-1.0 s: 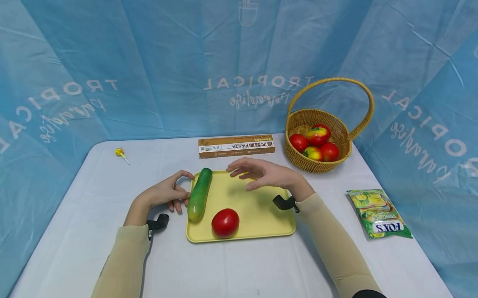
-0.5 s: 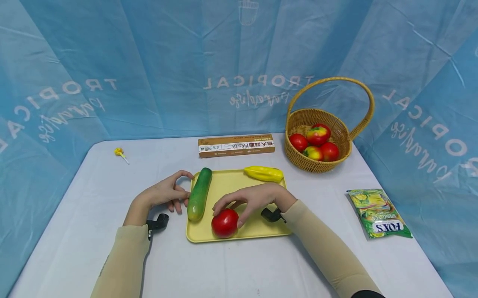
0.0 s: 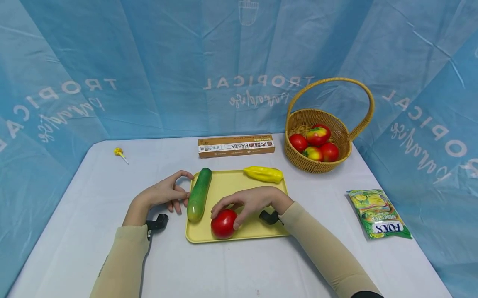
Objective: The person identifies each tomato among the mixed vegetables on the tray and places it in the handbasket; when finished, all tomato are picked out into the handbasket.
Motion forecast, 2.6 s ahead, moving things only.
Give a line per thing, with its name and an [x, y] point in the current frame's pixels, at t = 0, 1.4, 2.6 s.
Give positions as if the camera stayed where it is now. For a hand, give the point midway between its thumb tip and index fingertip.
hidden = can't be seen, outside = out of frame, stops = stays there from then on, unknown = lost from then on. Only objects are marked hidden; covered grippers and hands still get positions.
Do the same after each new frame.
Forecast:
red tomato: [224, 223] [233, 198] [307, 136]
right hand: [218, 222] [227, 196] [302, 131]

